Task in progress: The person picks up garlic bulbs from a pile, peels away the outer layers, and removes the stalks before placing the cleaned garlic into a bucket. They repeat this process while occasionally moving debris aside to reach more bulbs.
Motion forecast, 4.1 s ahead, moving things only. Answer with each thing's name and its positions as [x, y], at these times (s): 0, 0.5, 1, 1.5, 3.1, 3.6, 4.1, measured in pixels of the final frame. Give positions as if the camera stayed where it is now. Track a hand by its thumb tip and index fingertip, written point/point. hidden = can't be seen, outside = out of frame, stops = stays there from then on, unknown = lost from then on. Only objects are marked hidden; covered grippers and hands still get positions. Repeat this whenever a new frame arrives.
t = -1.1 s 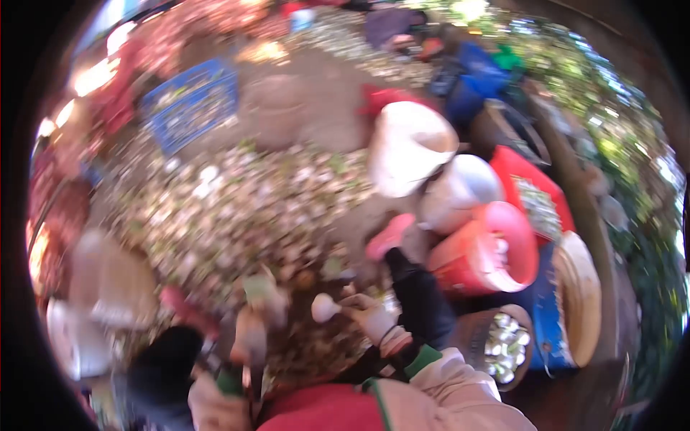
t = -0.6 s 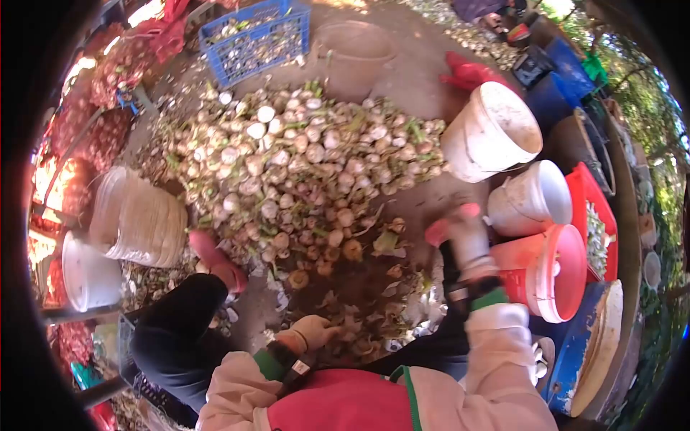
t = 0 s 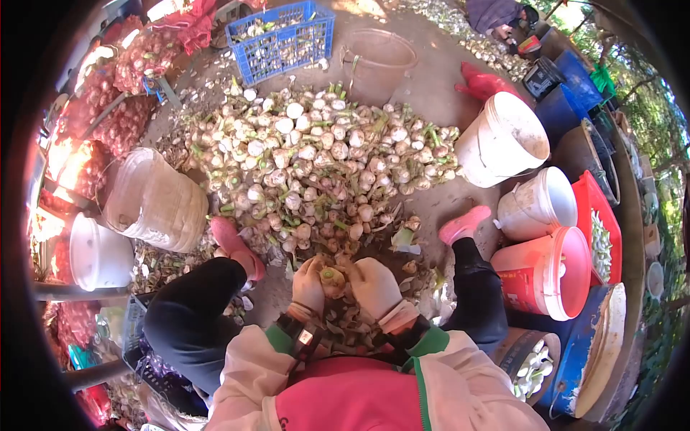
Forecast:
garlic bulb with green stalk: [333, 282] [372, 298] [390, 294] [375, 290] [515, 236] hidden hidden
unpeeled brownish garlic bulb: hidden hidden hidden hidden [356, 260] [317, 261] [308, 255]
small knife: hidden hidden hidden hidden [371, 283] [322, 307] [333, 294]
left hand: [315, 259]/[328, 259] [345, 273]/[365, 275] [376, 309]/[387, 301] [311, 281]/[305, 259] [377, 293]/[377, 281] [326, 313]/[318, 309] [332, 299]/[325, 296]
right hand: [348, 269]/[352, 275] [368, 320]/[385, 278] [401, 273]/[393, 266] [378, 293]/[378, 271] [523, 258]/[522, 252] [327, 272]/[323, 262] [306, 242]/[313, 226]

